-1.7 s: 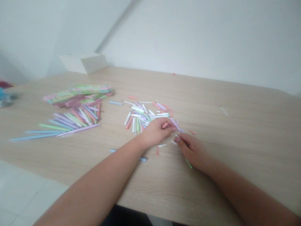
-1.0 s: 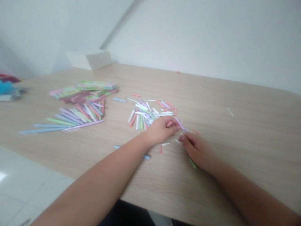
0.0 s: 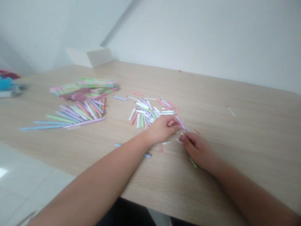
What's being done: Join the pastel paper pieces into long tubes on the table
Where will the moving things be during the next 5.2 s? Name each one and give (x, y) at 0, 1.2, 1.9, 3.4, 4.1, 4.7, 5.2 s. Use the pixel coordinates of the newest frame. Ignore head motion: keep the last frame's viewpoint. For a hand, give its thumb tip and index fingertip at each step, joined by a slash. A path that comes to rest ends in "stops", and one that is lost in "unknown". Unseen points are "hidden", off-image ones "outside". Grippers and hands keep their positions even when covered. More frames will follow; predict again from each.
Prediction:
pink pen barrel: (171, 123) (173, 126) (176, 129) (174, 126) (158, 108) (133, 96) (136, 94)
white pen refill: (182, 134) (183, 134) (192, 132) (184, 119) (163, 98) (134, 82) (137, 83)
left hand: (182, 127)/(181, 128) (184, 131)/(182, 130) (180, 131)/(184, 132) (178, 116)/(173, 132) (160, 100)/(157, 115) (134, 90)/(138, 92) (135, 89)/(140, 93)
right hand: (181, 137)/(186, 147) (181, 137)/(182, 145) (201, 130)/(195, 128) (180, 141)/(177, 139) (183, 138)/(180, 132) (163, 120)/(163, 121) (167, 118)/(166, 119)

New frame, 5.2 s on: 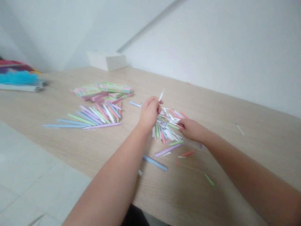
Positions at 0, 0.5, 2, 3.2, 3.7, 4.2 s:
pink pen barrel: (158, 105) (169, 113) hidden (173, 130) (173, 131) (173, 133)
white pen refill: (161, 95) (175, 106) hidden (182, 117) (183, 120) (185, 121)
pink tapered pen tube: (187, 153) (187, 153) (187, 153) (207, 169) (211, 175) (203, 161)
white pen refill: hidden hidden (204, 147) (174, 155) stops
left hand: (159, 101)/(162, 104) (169, 109)/(172, 114) (180, 127)/(177, 133) (180, 127)/(186, 128) (183, 126)/(183, 131) (184, 129)/(182, 134)

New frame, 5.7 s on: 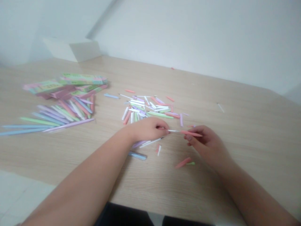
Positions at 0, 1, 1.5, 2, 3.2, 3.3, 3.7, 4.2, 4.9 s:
pink pen barrel: (162, 129) (172, 136) (177, 139) (176, 138) (176, 137) (176, 137) (177, 138) (177, 125) (177, 120)
pink tapered pen tube: (192, 134) (184, 138) (187, 140) (185, 139) (184, 138) (184, 137) (184, 140) (187, 131) (190, 127)
left hand: (168, 132)/(168, 136) (171, 139)/(175, 135) (176, 141)/(174, 142) (177, 142)/(174, 138) (177, 141)/(174, 139) (177, 141)/(174, 138) (176, 140)/(172, 139) (166, 113)/(179, 119) (169, 113)/(169, 119)
right hand: (187, 136)/(189, 133) (181, 140)/(175, 137) (180, 140)/(177, 144) (183, 140)/(180, 141) (182, 139)/(180, 142) (182, 140)/(179, 137) (182, 139)/(179, 140) (186, 132)/(185, 133) (192, 129)/(191, 128)

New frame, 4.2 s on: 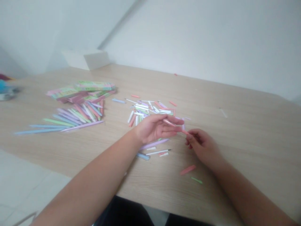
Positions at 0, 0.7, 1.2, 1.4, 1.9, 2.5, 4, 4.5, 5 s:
pink pen barrel: (178, 128) (178, 124) (195, 140) (194, 140) (194, 139) (199, 137) (81, 108) hidden hidden
left hand: (168, 117)/(179, 123) (170, 117)/(171, 122) (176, 139)/(175, 134) stops
right hand: (187, 135)/(186, 136) (192, 132)/(192, 131) (203, 132)/(200, 128) (201, 132)/(202, 124) (200, 134)/(203, 128) (203, 133)/(206, 129) (83, 108)/(85, 110) (89, 103)/(91, 102) (192, 98)/(190, 100)

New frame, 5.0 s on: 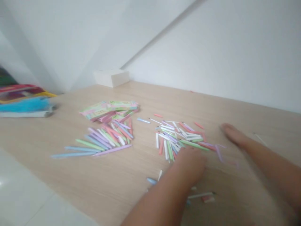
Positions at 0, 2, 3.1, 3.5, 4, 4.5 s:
pink pen cap: hidden hidden outside (238, 211) hidden hidden
left hand: (202, 162)/(202, 165) (203, 161)/(209, 162) (203, 162)/(204, 162) (200, 161)/(199, 162) (196, 158)/(196, 160) (198, 159)/(197, 160)

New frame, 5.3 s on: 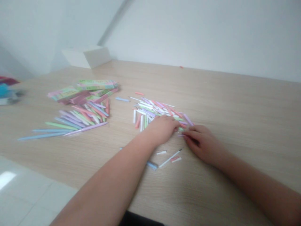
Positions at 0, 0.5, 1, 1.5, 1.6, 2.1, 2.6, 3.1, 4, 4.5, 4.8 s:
left hand: (176, 129)/(178, 128) (177, 123)/(177, 123) (177, 123)/(176, 124) (176, 124)/(175, 125) (175, 124)/(175, 125) (175, 126)/(175, 126) (176, 125)/(180, 127) (173, 131)/(180, 132) stops
right hand: (186, 139)/(181, 136) (189, 139)/(183, 134) (201, 130)/(193, 124) (214, 132)/(207, 130) (214, 133)/(208, 131) (208, 125)/(211, 139) (198, 131)/(194, 126) (192, 133)/(185, 128) (201, 141)/(197, 142) (200, 128)/(198, 127) (195, 128)/(196, 132)

